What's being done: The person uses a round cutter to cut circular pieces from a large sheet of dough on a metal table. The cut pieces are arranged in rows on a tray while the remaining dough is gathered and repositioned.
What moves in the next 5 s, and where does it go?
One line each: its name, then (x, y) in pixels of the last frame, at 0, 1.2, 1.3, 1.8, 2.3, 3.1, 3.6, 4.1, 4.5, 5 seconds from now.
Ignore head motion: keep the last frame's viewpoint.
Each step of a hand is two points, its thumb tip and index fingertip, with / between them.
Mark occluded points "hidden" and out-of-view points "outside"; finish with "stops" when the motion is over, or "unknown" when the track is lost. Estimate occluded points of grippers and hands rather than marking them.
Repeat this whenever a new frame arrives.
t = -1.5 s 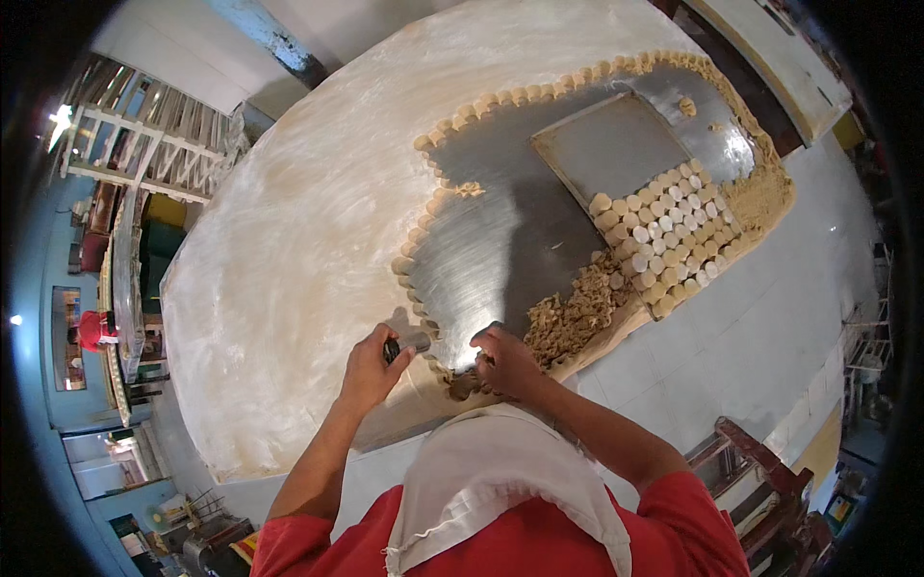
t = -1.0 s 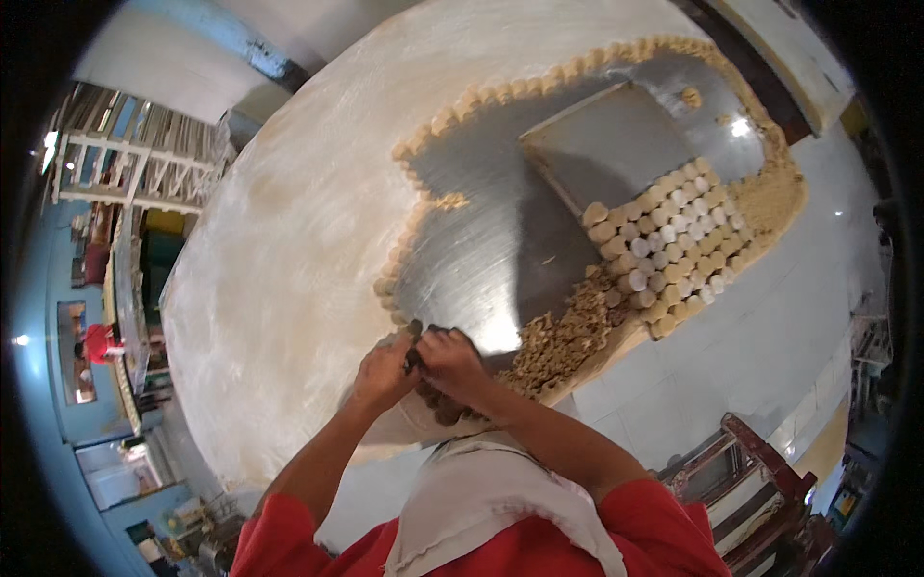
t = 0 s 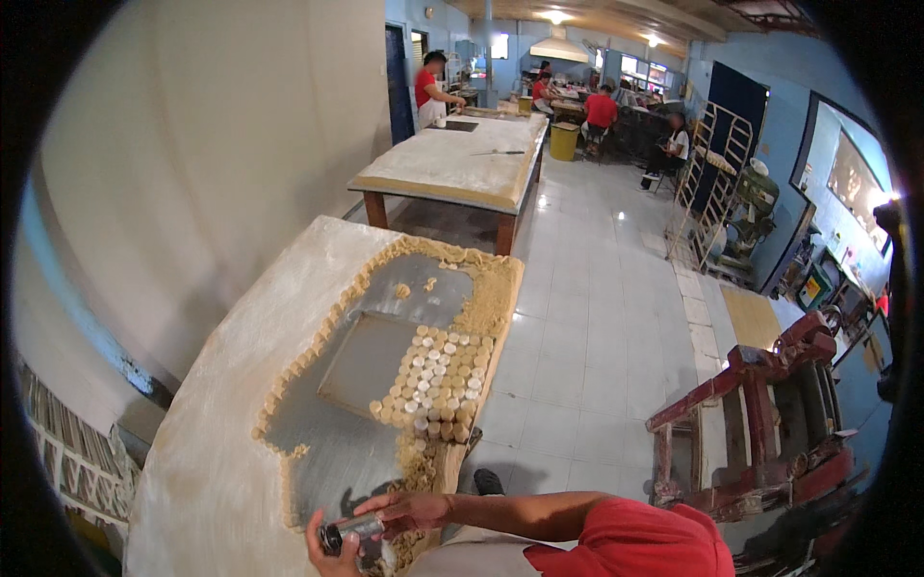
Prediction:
round metal cutter with black top: (351, 537) (350, 421) (354, 432) (392, 501) (395, 515) outside (326, 557) (335, 559) (315, 554) (318, 555)
cut dough rounds: hidden (394, 366) (397, 358) (378, 386) (388, 399) stops
left hand: (355, 536)/(319, 514) (356, 413)/(324, 405) (367, 432)/(339, 419) (402, 496)/(379, 492) (389, 504)/(372, 509) outside (331, 562)/(316, 553) (340, 562)/(326, 553) (323, 556)/(307, 550) (321, 562)/(309, 554)
right hand: (377, 510)/(356, 514) (403, 388)/(389, 376) (407, 377)/(391, 364) (386, 398)/(367, 385) (395, 397)/(382, 396) (357, 559)/(346, 556) (366, 553)/(344, 540) (348, 542)/(333, 534) (347, 546)/(331, 536) (343, 538)/(327, 533)

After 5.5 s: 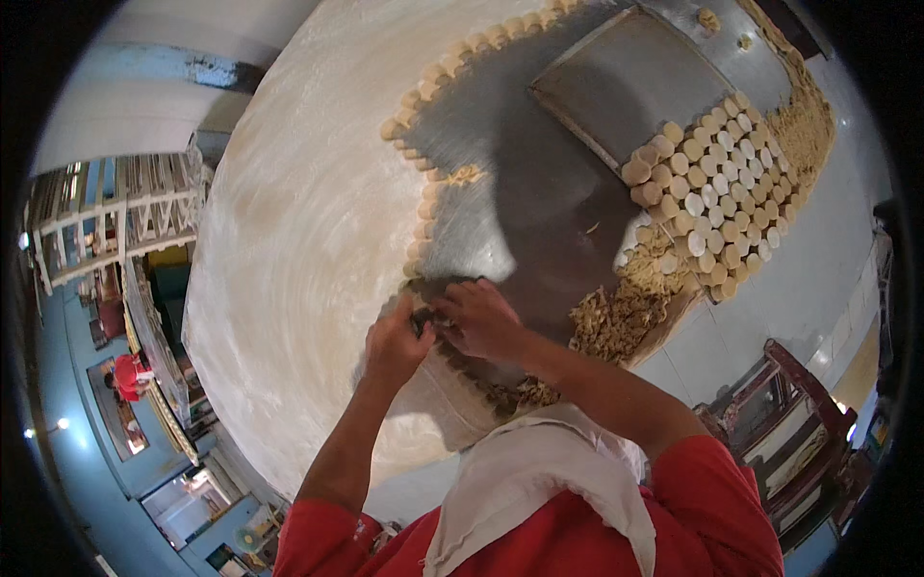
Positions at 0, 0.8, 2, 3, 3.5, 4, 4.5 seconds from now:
round metal cutter with black top: (422, 317) (471, 353) (593, 396) (452, 373) (404, 315) (419, 322) (386, 309)
cut dough rounds: hidden (506, 347) (654, 104) (668, 119) (675, 128) stops
left hand: (429, 327)/(411, 314) (466, 364)/(462, 318) (592, 392)/(561, 369) (473, 375)/(434, 369) (409, 326)/(389, 314) (425, 329)/(413, 305) (392, 312)/(372, 298)
right hand: (451, 329)/(441, 307) (521, 346)/(496, 322) (651, 119)/(631, 94) (661, 151)/(643, 134) (489, 375)/(478, 353) (446, 293)/(433, 279) (450, 303)/(435, 286)

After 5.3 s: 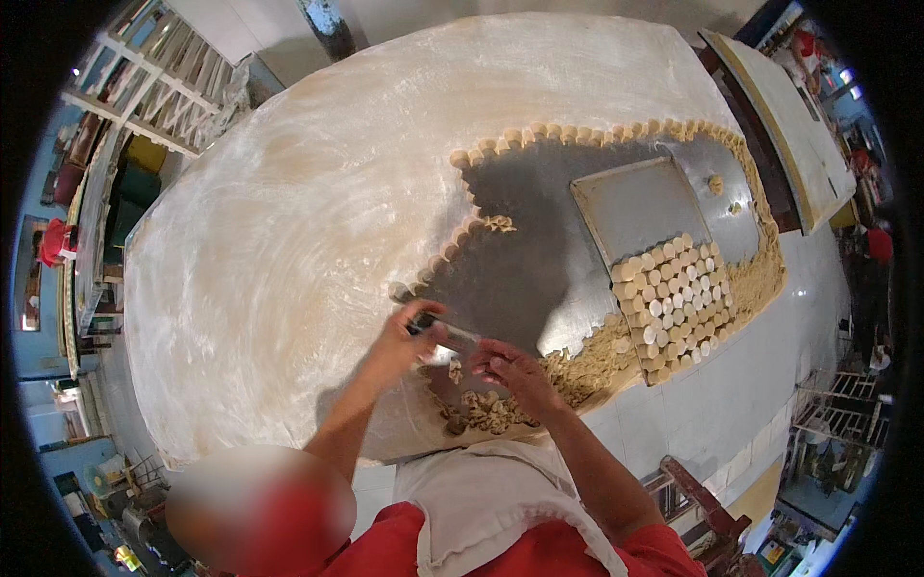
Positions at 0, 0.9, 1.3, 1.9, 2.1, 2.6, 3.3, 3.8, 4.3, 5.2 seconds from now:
round metal cutter with black top: (433, 326) (603, 384) (564, 383) (540, 364) (483, 319) (459, 212) (445, 203) (460, 202) (535, 267) (531, 315)
ragged dough scrap: (498, 224) (498, 224) (498, 224) (498, 224) (498, 224) (486, 223) (480, 212) (495, 204) (511, 196) (511, 196)
left hand: (451, 338)/(443, 317) (611, 380)/(589, 348) (574, 372)/(538, 346) (555, 357)/(527, 328) (500, 325)/(469, 308) (460, 220)/(445, 202) (450, 217)/(442, 196) (465, 214)/(460, 196) (539, 266)/(525, 239) (540, 321)/(520, 282)
right hand: (485, 371)/(479, 344) (674, 229)/(669, 209) (678, 232)/(668, 221) (664, 233)/(658, 225) (649, 215)/(643, 200) (477, 241)/(477, 211) (478, 225)/(469, 195) (474, 215)/(470, 197) (549, 280)/(526, 258) (606, 245)/(596, 238)

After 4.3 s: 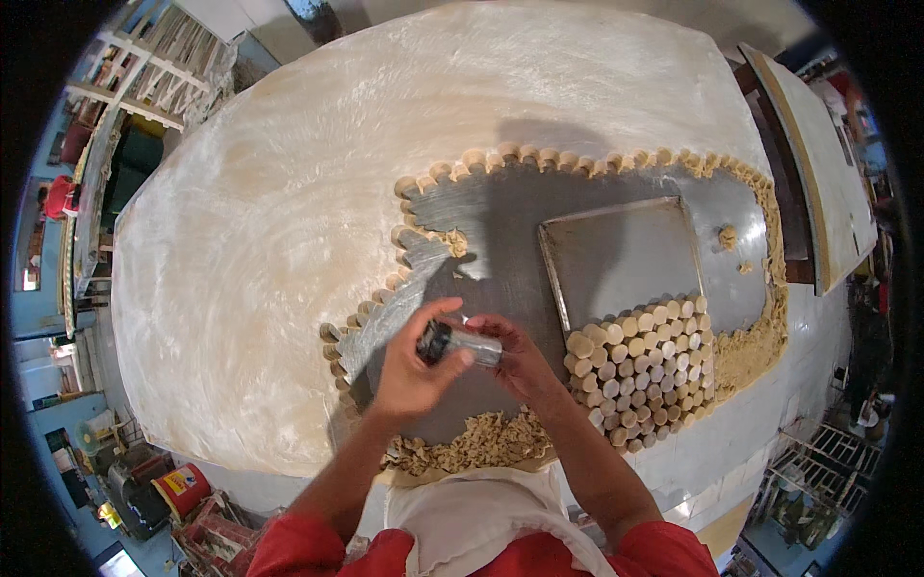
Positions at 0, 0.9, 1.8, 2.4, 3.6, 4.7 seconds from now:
round metal cutter with black top: (458, 345) (446, 395) (393, 215) (372, 200) (543, 458) (402, 520)
ragged dough scrap: (453, 242) (453, 242) (421, 234) hidden (459, 378) (459, 378)
left hand: (462, 345)/(452, 309) (456, 402)/(440, 358) (399, 229)/(394, 197) (378, 210)/(365, 188) (539, 473)/(531, 440) (422, 526)/(382, 501)
right hand: (481, 351)/(465, 315) (574, 299)/(565, 287) (417, 249)/(418, 218) (425, 232)/(425, 202) (533, 417)/(526, 392) (611, 309)/(609, 293)

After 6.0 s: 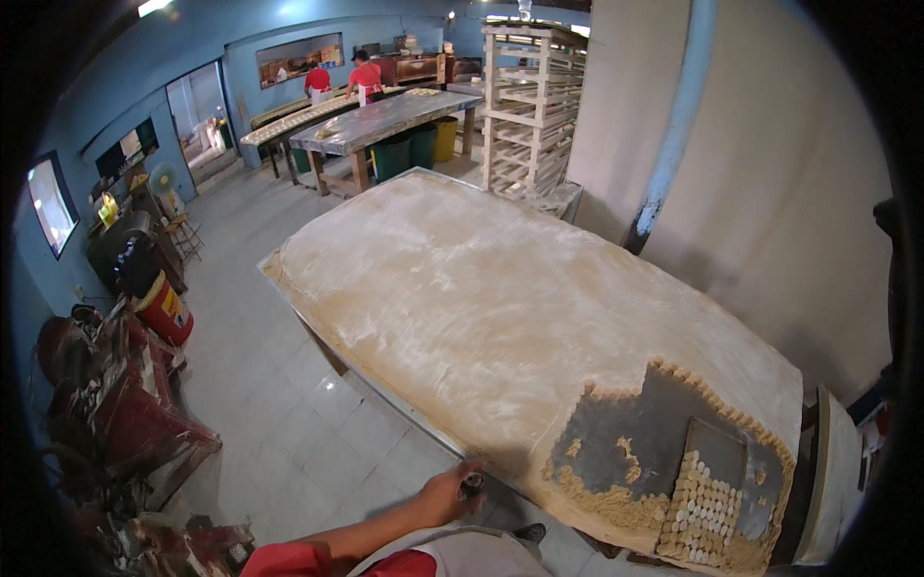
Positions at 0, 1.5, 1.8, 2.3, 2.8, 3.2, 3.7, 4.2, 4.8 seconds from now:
round metal cutter with black top: (471, 485) (479, 493) (455, 496) (460, 476) (465, 456) (469, 455) (508, 450) (607, 406) (630, 396)
left hand: (481, 499)/(480, 465) (482, 508)/(493, 476) (453, 505)/(465, 476) (400, 487)/(417, 479) (456, 459)/(474, 454) (460, 462)/(481, 454) (498, 455)/(523, 445) (607, 411)/(603, 390) (626, 394)/(629, 383)
right hand: (497, 460)/(490, 468) (515, 478)/(508, 484) (550, 562)/(544, 568) outside outside outside outside (623, 438)/(629, 430) (618, 411)/(627, 404)

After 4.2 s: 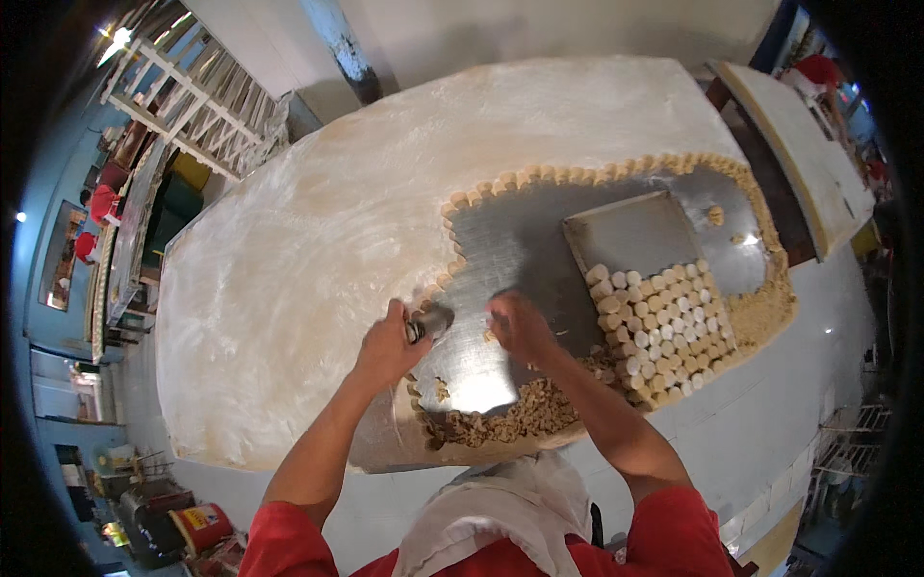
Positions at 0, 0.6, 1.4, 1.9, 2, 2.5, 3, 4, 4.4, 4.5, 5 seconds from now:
round metal cutter with black top: (424, 326) (459, 268) (449, 251) (455, 318) (465, 337) (437, 421) (421, 427) (460, 382) (419, 314) (420, 295) (436, 234)
cut dough rounds: hidden hidden hidden hidden (508, 345) (505, 426) (628, 332) (653, 265) stops
left hand: (428, 332)/(406, 313) (450, 274)/(445, 256) (449, 257)/(439, 241) (460, 324)/(462, 305) (467, 336)/(468, 308) (448, 427)/(437, 381) (428, 432)/(422, 406) (477, 384)/(460, 356) (425, 323)/(403, 306) (426, 304)/(405, 287) (442, 240)/(435, 222)
right hand: (487, 324)/(488, 307) (465, 289)/(469, 272) (464, 273)/(463, 251) (511, 379)/(506, 351) (512, 382)/(506, 352) (525, 405)/(505, 396) (606, 336)/(615, 314) (625, 350)/(620, 348) (519, 443)/(515, 432) (516, 438)/(513, 428) (477, 286)/(478, 266)

